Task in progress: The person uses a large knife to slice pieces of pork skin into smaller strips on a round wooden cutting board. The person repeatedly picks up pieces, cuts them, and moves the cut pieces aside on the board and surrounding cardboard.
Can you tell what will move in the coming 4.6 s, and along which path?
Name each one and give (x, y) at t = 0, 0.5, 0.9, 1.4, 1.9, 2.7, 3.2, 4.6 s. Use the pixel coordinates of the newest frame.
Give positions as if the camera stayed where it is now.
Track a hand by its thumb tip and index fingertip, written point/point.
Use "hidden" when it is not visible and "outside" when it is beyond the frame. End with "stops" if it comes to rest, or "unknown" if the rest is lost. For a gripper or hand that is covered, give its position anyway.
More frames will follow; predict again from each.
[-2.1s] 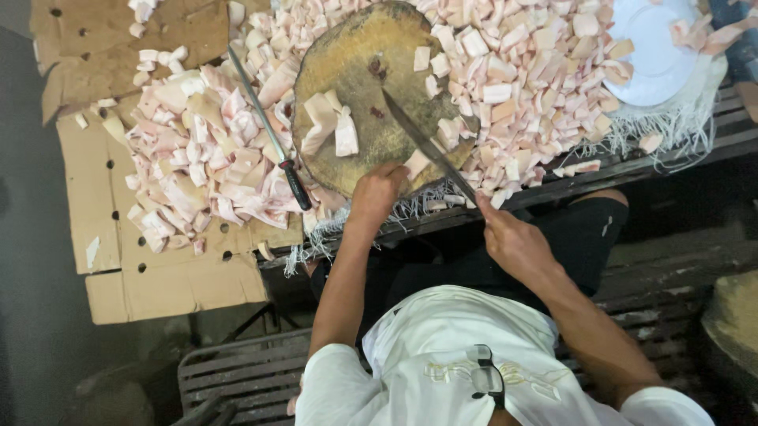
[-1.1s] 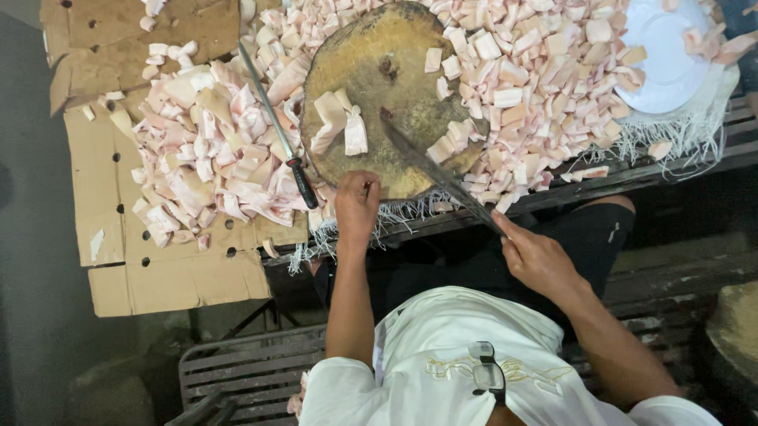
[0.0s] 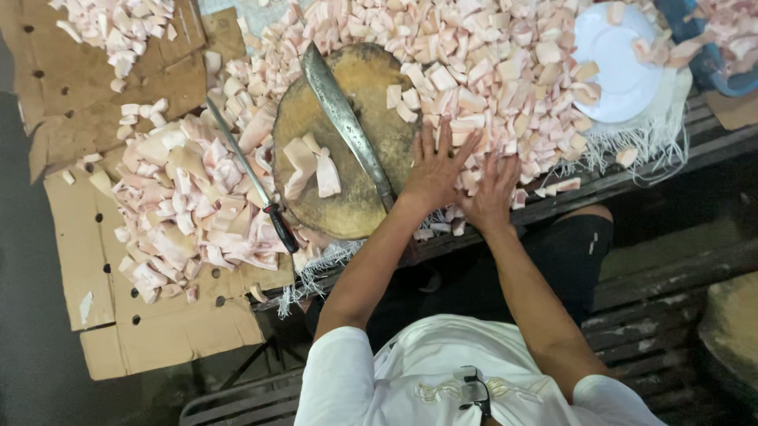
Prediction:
heap of diced pork skin: (497, 95) (490, 68) (479, 30) outside (484, 58) (517, 85) (510, 90) (504, 118)
handful of diced pork skin: hidden hidden hidden hidden (472, 179) (469, 181) (499, 163) (458, 131)
left hand: (455, 191)/(476, 129) (469, 161)/(475, 88) (462, 127)/(457, 46) (415, 35)/outside (471, 152)/(465, 122) (463, 203)/(451, 178) (486, 186)/(462, 148) (458, 99)/(455, 82)
right hand: (453, 190)/(497, 150) (461, 159)/(503, 101) (456, 109)/(485, 60) (431, 50)/(448, 27) (484, 19)/(494, 20) (469, 194)/(480, 159) (506, 130)/(562, 90) (452, 161)/(448, 127)

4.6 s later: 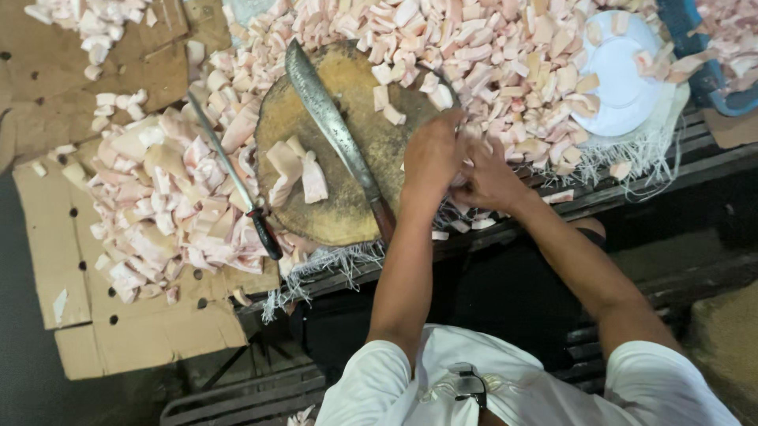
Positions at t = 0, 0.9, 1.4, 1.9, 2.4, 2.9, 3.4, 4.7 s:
large knife with wooden handle: (343, 142) (371, 174) (428, 182) (448, 185) (437, 193) (494, 193) (453, 191) (432, 193)
long pork skin strip with red streak: (284, 170) (296, 183) (282, 204) (413, 215) (400, 217) (400, 216) (396, 220) (394, 221)
left hand: (466, 132)/(463, 114) (324, 191)/(293, 180) (294, 188)/(288, 172) (393, 226)/(401, 201) (375, 235)/(374, 215) (363, 241)/(369, 224) (363, 240)/(371, 224) (370, 238)/(377, 222)
right hand: (455, 187)/(452, 153) (395, 229)/(408, 196) (476, 236)/(487, 212) (486, 237)/(492, 221) (480, 262)/(480, 234) (509, 260)/(527, 239) (494, 265)/(499, 237) (479, 275)/(481, 251)

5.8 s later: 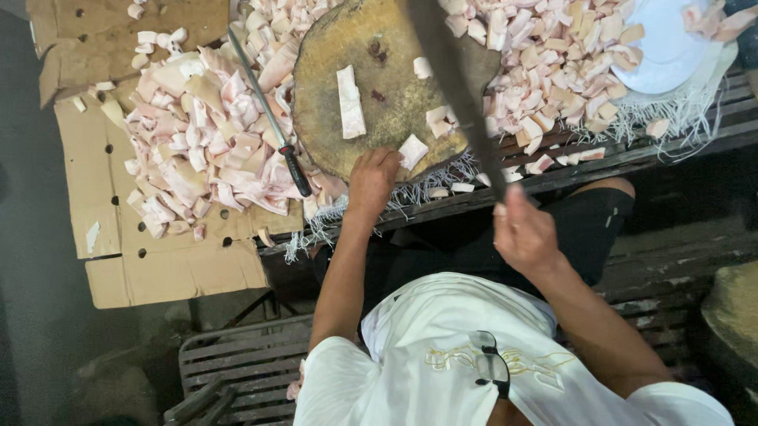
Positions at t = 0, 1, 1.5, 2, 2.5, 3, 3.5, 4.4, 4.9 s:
large knife with wooden handle: (469, 115) (445, 144) (511, 103) (490, 115) (465, 137) (446, 143) (434, 142) (493, 106) (454, 141)
white pork skin strip: (351, 102) (351, 102) (350, 99) (436, 139) (423, 157) (418, 156) (416, 153) (410, 156) (410, 156)
left hand: (395, 167)/(397, 159) (359, 170)/(352, 158) (373, 115)/(338, 104) (430, 162)/(421, 132) (400, 185)/(401, 169) (393, 177)/(399, 163) (394, 172)/(401, 160) (399, 168)/(397, 161) (388, 177)/(389, 162)
right hand: (497, 206)/(504, 184) (489, 223)/(492, 200) (524, 166)/(534, 133) (521, 196)/(534, 162) (505, 206)/(504, 172) (498, 214)/(489, 179) (490, 206)/(484, 172) (518, 200)/(530, 173) (495, 217)/(496, 182)

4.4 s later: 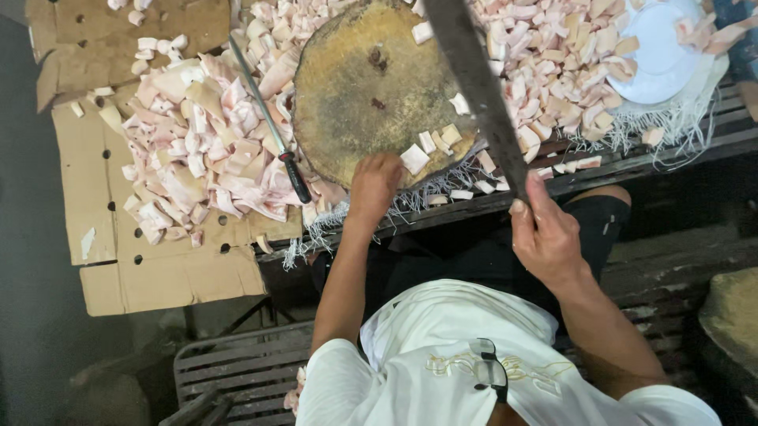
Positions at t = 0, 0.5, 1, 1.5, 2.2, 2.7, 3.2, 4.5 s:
large knife with wooden handle: (491, 112) (453, 146) (503, 114) (440, 95) (463, 89) stops
handful of large pork skin pieces: hidden hidden (249, 195) (220, 204) (229, 180) (233, 183) (234, 202) (326, 141)
left hand: (401, 172)/(398, 165) (389, 180)/(392, 166) (373, 176)/(368, 162) (252, 220)/(195, 208) (234, 167)/(191, 179) (237, 162)/(222, 167) (222, 186)/(219, 181) (300, 136)/(271, 127)
right hand: (519, 205)/(532, 179) (495, 222)/(497, 187) (508, 168)/(513, 139) (409, 168)/(412, 147) (254, 198)/(270, 151) (238, 192)/(241, 152) (227, 188)/(233, 161) (408, 131)/(403, 105)

